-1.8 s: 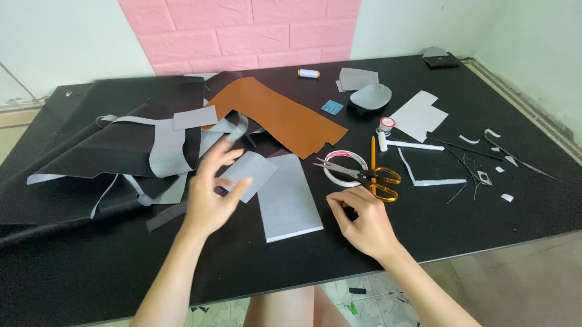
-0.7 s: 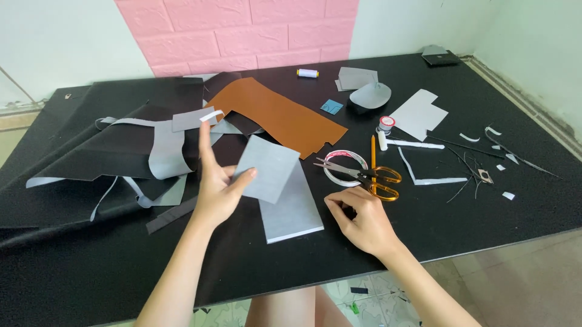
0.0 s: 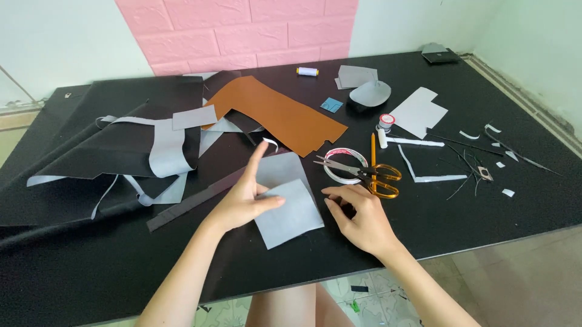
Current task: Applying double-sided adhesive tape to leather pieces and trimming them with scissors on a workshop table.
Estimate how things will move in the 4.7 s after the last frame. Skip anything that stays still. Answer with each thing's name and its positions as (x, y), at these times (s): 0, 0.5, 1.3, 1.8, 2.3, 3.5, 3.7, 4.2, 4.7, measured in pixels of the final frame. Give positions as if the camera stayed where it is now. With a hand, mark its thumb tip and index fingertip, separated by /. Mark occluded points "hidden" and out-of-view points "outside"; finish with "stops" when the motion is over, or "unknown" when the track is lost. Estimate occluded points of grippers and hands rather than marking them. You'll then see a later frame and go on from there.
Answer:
small grey leather square: (287, 213) (291, 208) (291, 213) (291, 213) (291, 213) (271, 214) (270, 214) (252, 208) (252, 208)
narrow white tape strip: (271, 143) (278, 135) (303, 198) (312, 202) (310, 197) (279, 189) (298, 184) (313, 198) (312, 198)
left hand: (283, 199)/(265, 134) (293, 203)/(281, 138) (300, 189)/(300, 182) (309, 193)/(306, 181) (307, 192)/(301, 179) (287, 200)/(279, 173) (302, 193)/(292, 166) (316, 212)/(305, 180) (317, 209)/(306, 182)
right hand: (331, 201)/(322, 192) (324, 209)/(315, 205) (338, 209)/(319, 201) (326, 214)/(319, 205) (326, 212)/(318, 205) (318, 221)/(307, 212) (319, 219)/(304, 212) (338, 202)/(326, 194) (342, 223)/(325, 219)

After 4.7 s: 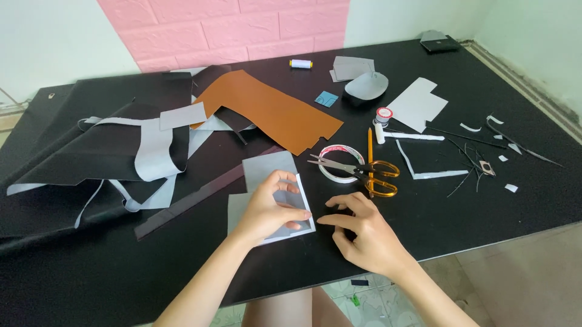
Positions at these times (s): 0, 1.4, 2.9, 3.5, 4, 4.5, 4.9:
left hand: (311, 213)/(299, 184) (311, 211)/(299, 181) (311, 208)/(299, 184) (303, 195)/(298, 184) (299, 188)/(299, 184) (296, 182)/(299, 180) (310, 197)/(311, 191)

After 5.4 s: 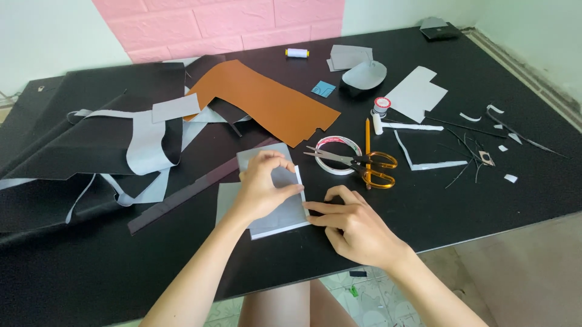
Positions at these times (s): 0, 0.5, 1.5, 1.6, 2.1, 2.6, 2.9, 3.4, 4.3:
left hand: (300, 189)/(294, 175) (297, 185)/(293, 176) (295, 184)/(291, 173) (294, 183)/(292, 173) (293, 172)/(294, 169) (293, 174)/(293, 172) (293, 172)/(293, 170) (280, 166)/(289, 156) (289, 191)/(282, 159)
right hand: (335, 226)/(311, 225) (333, 226)/(310, 225) (332, 229)/(305, 209) (332, 228)/(305, 207) (328, 229)/(309, 219) (331, 226)/(303, 206) (326, 216)/(305, 199) (316, 211)/(300, 191) (301, 206)/(291, 190)

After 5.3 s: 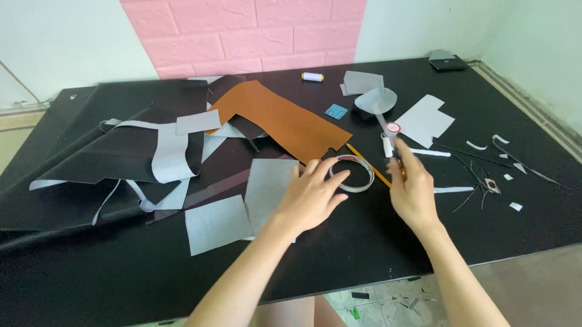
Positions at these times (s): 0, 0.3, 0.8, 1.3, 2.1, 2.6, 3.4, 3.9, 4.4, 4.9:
roll of double-sided tape: (352, 174) (335, 172) (326, 159) (300, 171) (294, 154) (289, 155) (266, 173) (266, 174) (266, 174) (267, 170)
orange-handled scissors: (393, 145) (360, 140) (343, 130) (318, 147) (317, 152) (309, 152) (304, 167) (304, 167) (304, 167) (317, 166)
left hand: (341, 195)/(346, 174) (326, 180)/(329, 181) (310, 172)/(319, 171) (286, 163)/(298, 154) (301, 159)/(289, 136) (295, 155)/(285, 133) (270, 153)/(274, 147) (269, 152)/(272, 147) (268, 153)/(271, 148) (270, 147)/(270, 139)
right hand: (396, 165)/(394, 141) (354, 156)/(354, 134) (329, 150)/(328, 136) (313, 180)/(306, 148) (304, 170)/(308, 150) (302, 162)/(302, 153) (313, 189)/(305, 162) (315, 189)/(304, 162) (313, 189)/(304, 165) (327, 189)/(323, 159)

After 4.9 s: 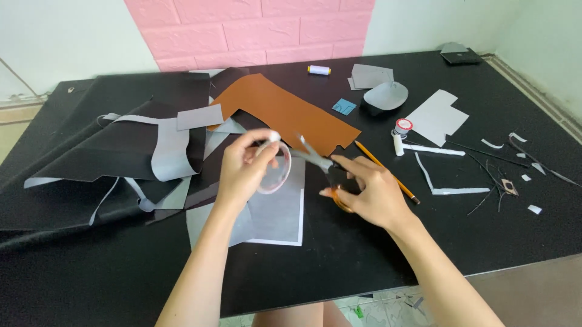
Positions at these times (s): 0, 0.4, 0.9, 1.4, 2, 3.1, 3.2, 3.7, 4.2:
roll of double-sided tape: (274, 169) (240, 128) (293, 139) (312, 160) (314, 169) (319, 176) (322, 173) (306, 183) (306, 186)
orange-handled scissors: (327, 165) (321, 172) (319, 179) (321, 184) (327, 187) (351, 157) (351, 159) (352, 169) (359, 181)
left hand: (277, 145)/(277, 136) (290, 155)/(253, 98) (293, 170)/(281, 110) (290, 171)/(304, 138) (295, 173)/(321, 152) (318, 187)/(315, 142) (324, 196)/(319, 144) (313, 178)/(297, 124) (315, 206)/(309, 136)
right hand: (337, 190)/(334, 158) (336, 197)/(333, 166) (336, 200)/(329, 171) (342, 205)/(329, 175) (350, 207)/(332, 178) (350, 177)/(347, 150) (349, 178)/(347, 152) (358, 194)/(350, 162) (382, 201)/(361, 174)

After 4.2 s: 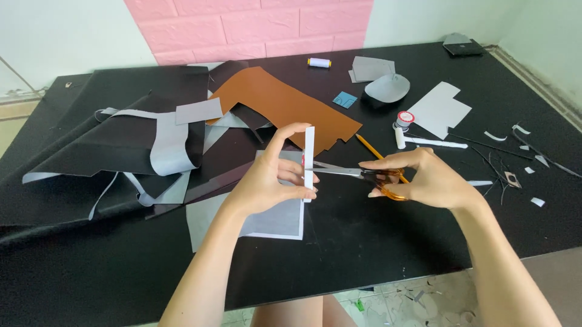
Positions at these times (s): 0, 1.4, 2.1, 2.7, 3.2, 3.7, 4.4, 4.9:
roll of double-sided tape: (307, 176) (354, 217) (358, 205) (351, 214) stops
orange-handled scissors: (361, 174) (392, 142) (394, 145) (395, 143) (351, 150) (321, 176) stops
wide white tape strip: (309, 148) (369, 161) (361, 152) (332, 158) (307, 145) (291, 131) stops
left hand: (316, 199)/(310, 128) (352, 202)/(362, 153) (345, 199)/(359, 147) (352, 185)/(343, 143) (310, 140)/(303, 124) (287, 131)/(263, 101) (290, 133)/(265, 106) (288, 132)/(265, 107)
right hand: (384, 194)/(362, 167) (396, 168)/(394, 140) (388, 169)/(394, 144) (389, 168)/(397, 143) (340, 172)/(345, 142) (320, 202)/(315, 168) stops

